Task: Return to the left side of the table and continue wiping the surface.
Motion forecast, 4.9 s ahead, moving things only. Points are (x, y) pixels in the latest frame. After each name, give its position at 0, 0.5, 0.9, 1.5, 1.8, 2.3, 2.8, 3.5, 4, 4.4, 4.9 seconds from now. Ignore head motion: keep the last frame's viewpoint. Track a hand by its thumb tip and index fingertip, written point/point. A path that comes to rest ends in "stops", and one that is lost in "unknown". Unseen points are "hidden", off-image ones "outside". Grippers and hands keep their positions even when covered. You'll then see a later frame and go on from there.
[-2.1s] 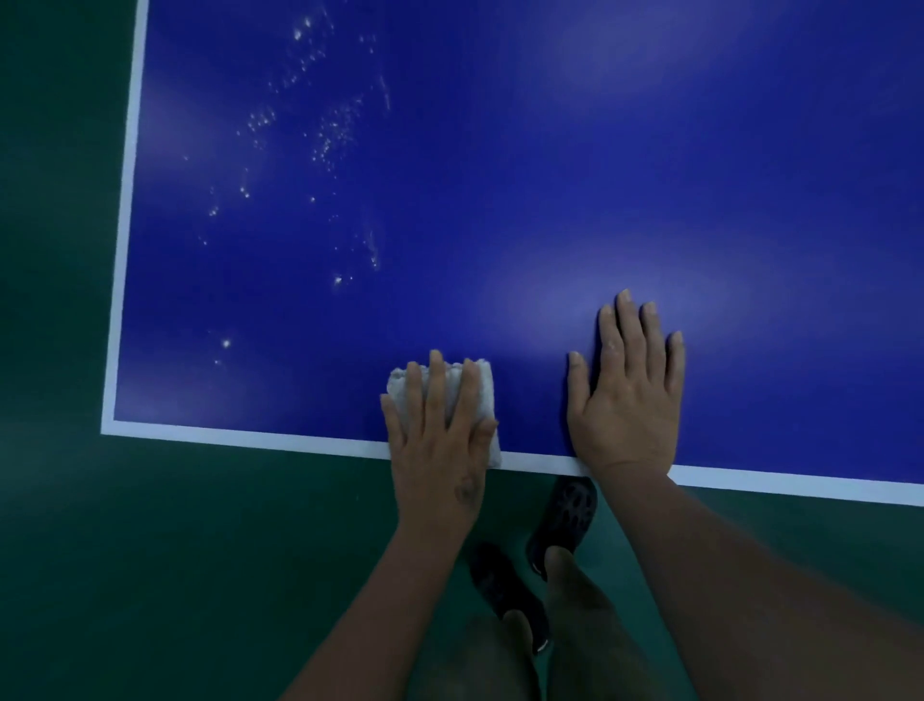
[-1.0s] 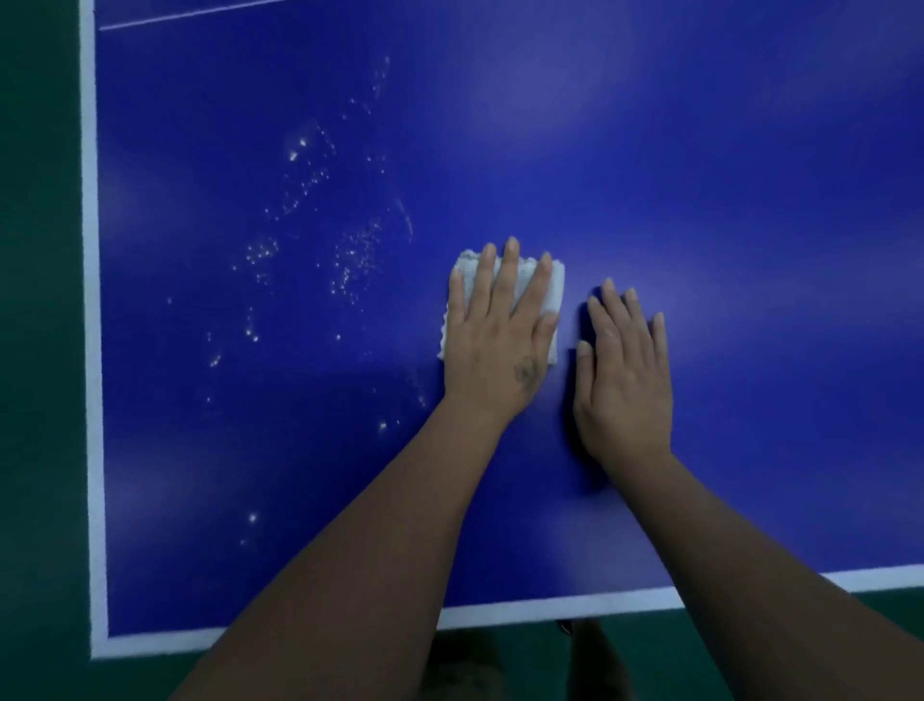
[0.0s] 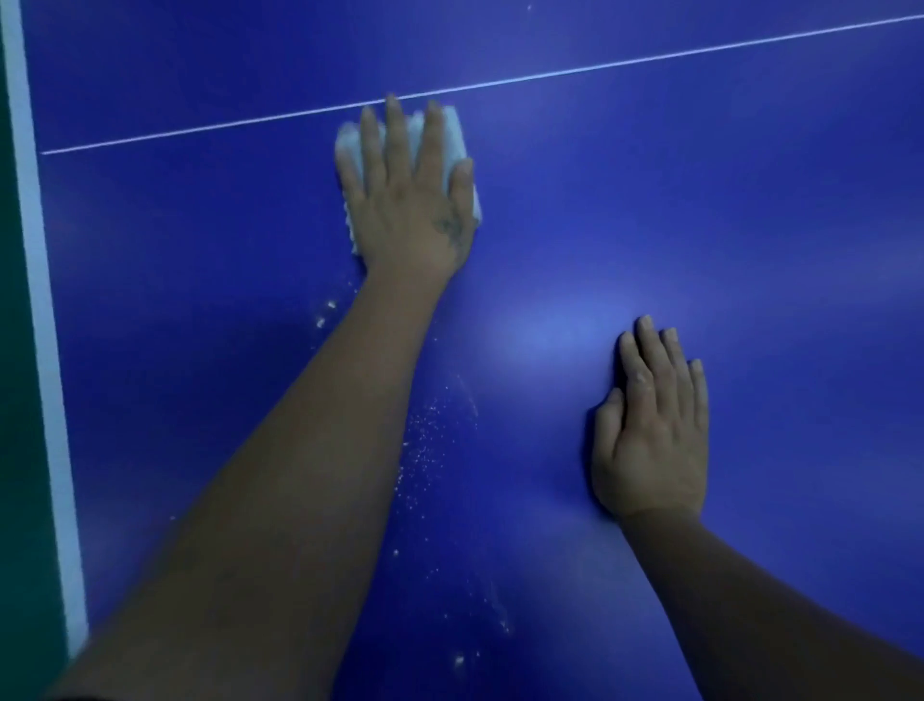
folded white cleaning cloth: (407, 176) (451, 311) (417, 217) (324, 379) (335, 432) (466, 512) (491, 573) (369, 570) (436, 580) (287, 397) (301, 564)
left hand: (455, 164)/(421, 113) (500, 303)/(465, 246) (467, 209)/(445, 160) (368, 360)/(318, 316) (377, 418)/(325, 373) (519, 512)/(490, 447) (551, 579)/(526, 507) (409, 557)/(372, 498) (487, 578)/(455, 510) (329, 388)/(296, 333) (343, 551)/(294, 497)
right hand: (626, 391)/(641, 335) (625, 390)/(639, 337) (626, 391)/(641, 335) (627, 388)/(642, 335) (628, 389)/(644, 335) (616, 386)/(641, 338) (606, 565)/(631, 509) stops

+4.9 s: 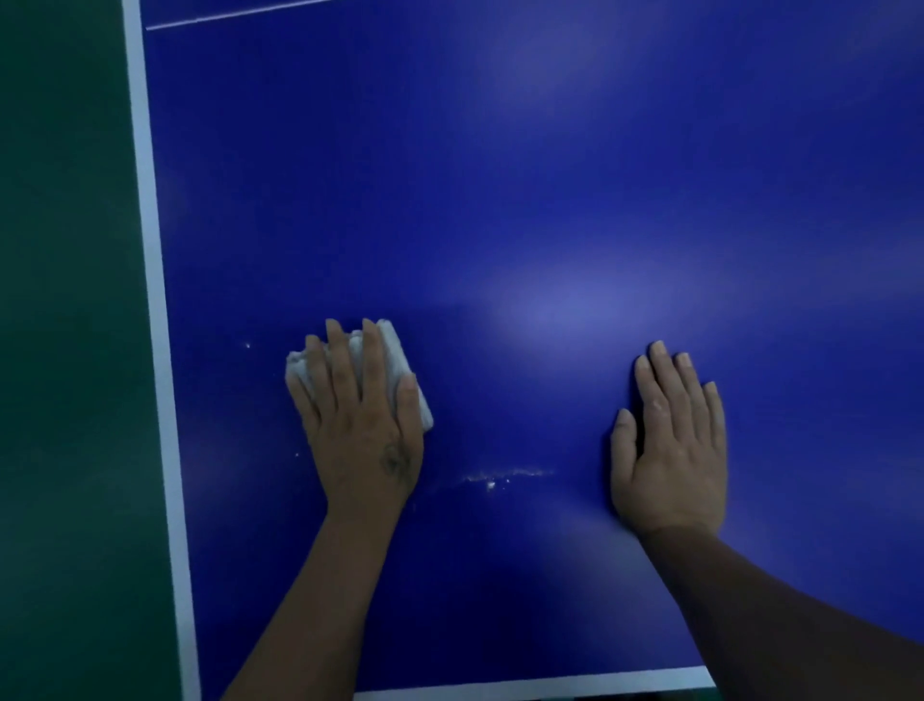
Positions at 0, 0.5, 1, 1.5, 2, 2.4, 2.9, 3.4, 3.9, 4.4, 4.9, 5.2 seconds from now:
folded white cleaning cloth: (358, 387) (502, 373) (533, 469) (519, 433) (415, 572) (455, 605) (532, 630) (501, 572) (501, 656) (404, 642) (294, 668) (318, 688)
left hand: (394, 380)/(354, 331) (552, 368)/(521, 312) (584, 475)/(566, 411) (565, 438)/(555, 378) (452, 554)/(410, 505) (490, 584)/(438, 541) (570, 623)/(551, 563) (549, 565)/(516, 505) (539, 648)/(515, 589) (437, 642)/(415, 576) (329, 655)/(297, 598) (357, 667)/(317, 614)
right hand: (636, 411)/(657, 359) (637, 411)/(655, 363) (620, 544)/(634, 488) (628, 553)/(634, 494) (625, 554)/(637, 492) (633, 558)/(638, 493) (630, 557)/(639, 494) (629, 558)/(641, 497) (633, 570)/(642, 511) (498, 586)/(505, 532) (479, 565)/(498, 511) (480, 564)/(499, 510)

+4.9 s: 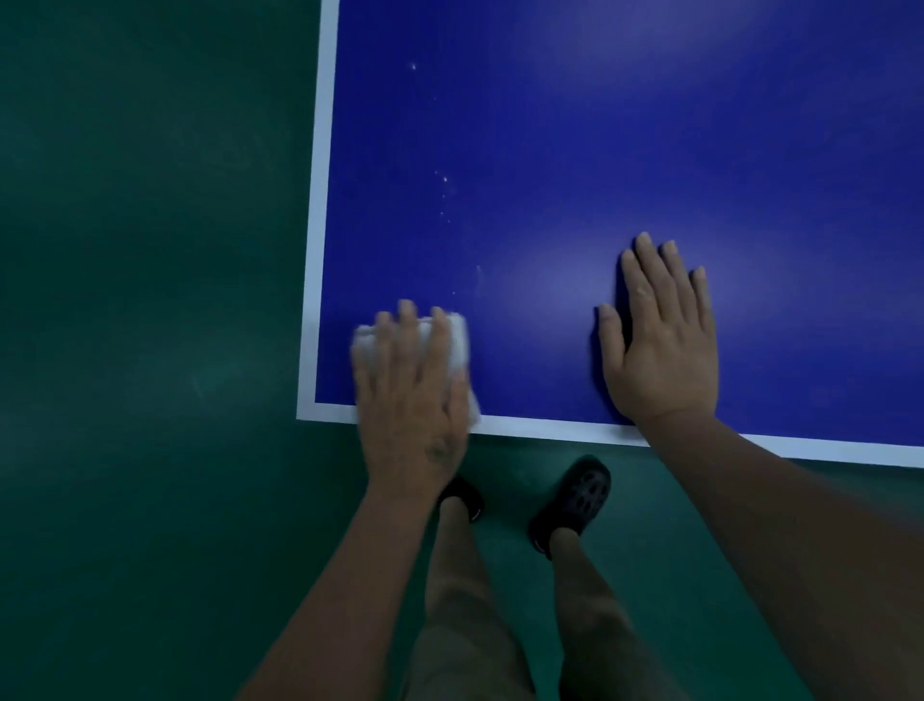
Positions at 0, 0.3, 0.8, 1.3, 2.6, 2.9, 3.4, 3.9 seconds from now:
folded white cleaning cloth: (414, 373) (439, 386) (335, 284) (422, 325) (488, 169) (347, 91) (360, 80) outside
left hand: (450, 366)/(424, 313) (480, 374)/(448, 322) (345, 265)/(301, 230) (453, 302)/(414, 258) (528, 176)/(536, 118) (379, 76)/(344, 32) (403, 64)/(371, 18) outside
right hand: (615, 300)/(645, 248) (616, 299)/(646, 247) (617, 298)/(646, 248) (618, 300)/(644, 249) (586, 85)/(612, 50) (579, 86)/(612, 46) (577, 89)/(609, 47) outside

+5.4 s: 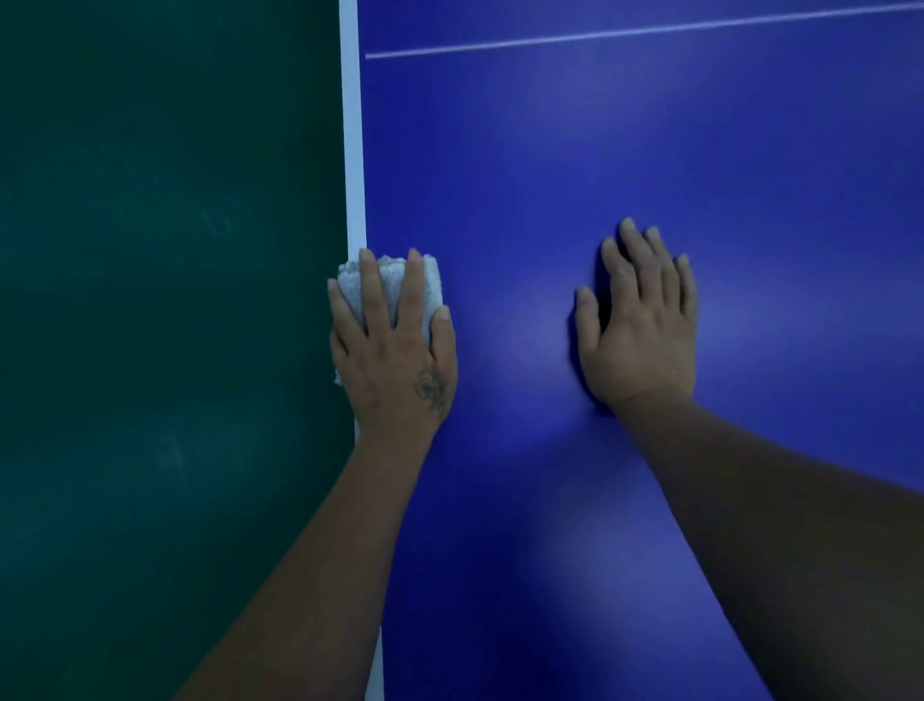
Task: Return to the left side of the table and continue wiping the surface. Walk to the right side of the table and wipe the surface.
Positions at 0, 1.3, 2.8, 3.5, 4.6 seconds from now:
folded white cleaning cloth: (390, 318) outside outside outside outside
left hand: (430, 312)/(399, 262) outside outside outside outside
right hand: (592, 283)/(620, 238) outside outside outside outside

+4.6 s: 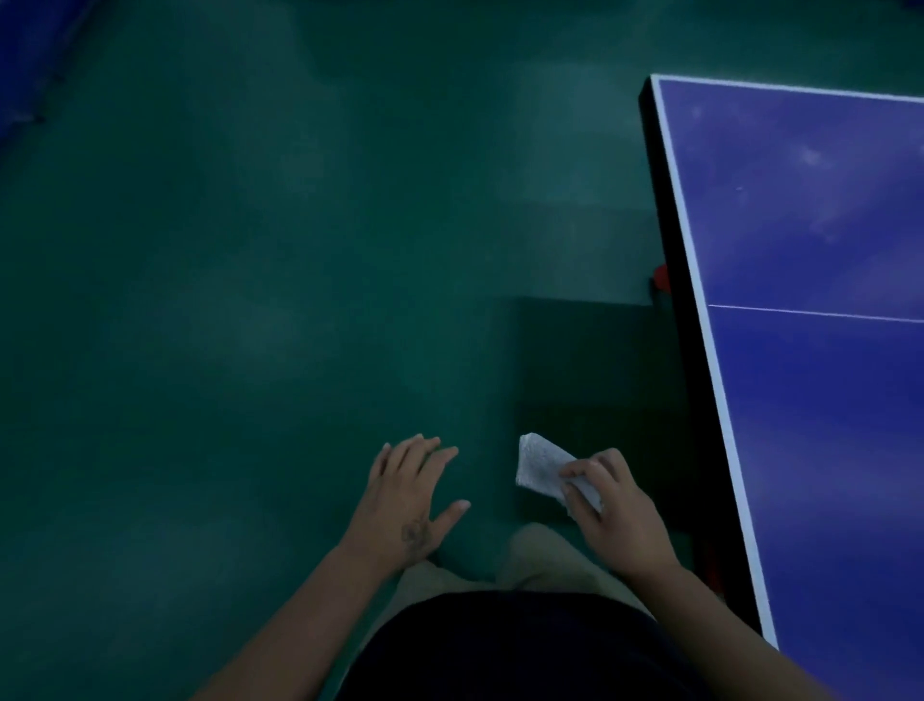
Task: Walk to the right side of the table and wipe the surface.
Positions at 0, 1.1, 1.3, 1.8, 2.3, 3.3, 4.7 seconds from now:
folded white cleaning cloth: (553, 471) (608, 199) (601, 160) (603, 77) (655, 26) outside outside
left hand: (466, 499)/(451, 449) (553, 193)/(541, 181) (547, 154)/(539, 145) (563, 54)/(560, 54) outside outside outside
right hand: (564, 490)/(565, 477) (613, 213)/(616, 200) (607, 171)/(608, 161) (607, 85)/(609, 79) (659, 36)/(662, 26) outside outside

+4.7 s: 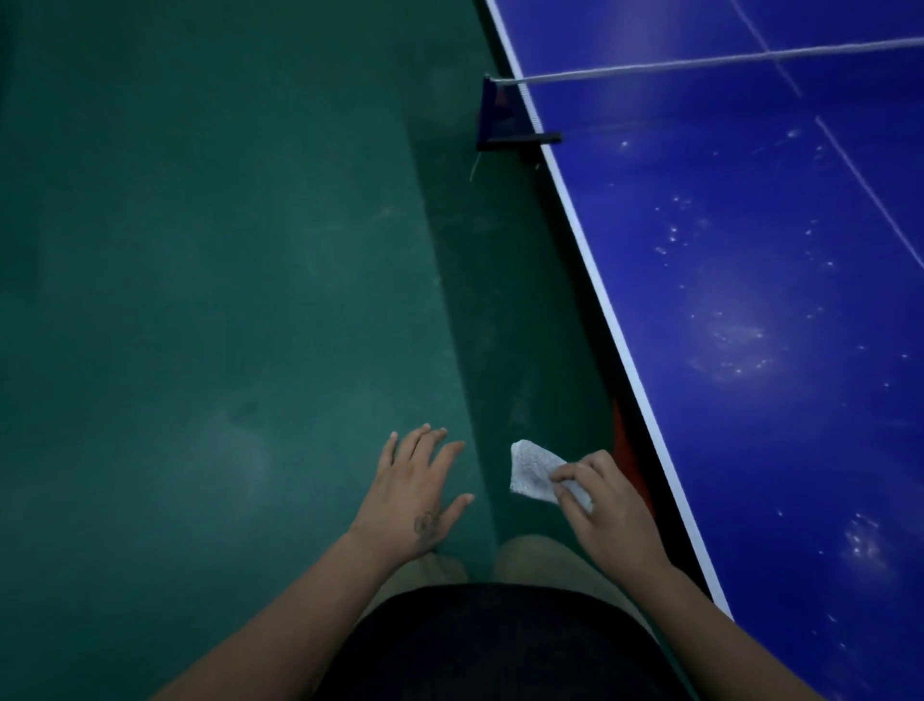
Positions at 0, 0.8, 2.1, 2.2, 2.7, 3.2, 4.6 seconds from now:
folded white cleaning cloth: (546, 476) (595, 255) (616, 175) (615, 185) (599, 204) (602, 181) (697, 132)
left hand: (468, 496)/(455, 450) (559, 242)/(549, 224) (614, 166)/(615, 167) (615, 176)/(616, 177) (594, 187)/(597, 184) (584, 140)/(588, 128) (663, 135)/(667, 123)
right hand: (557, 491)/(554, 478) (602, 267)/(603, 257) (609, 196)/(615, 182) (608, 209)/(616, 195) (582, 214)/(597, 200) (586, 188)/(592, 164) (682, 126)/(694, 116)

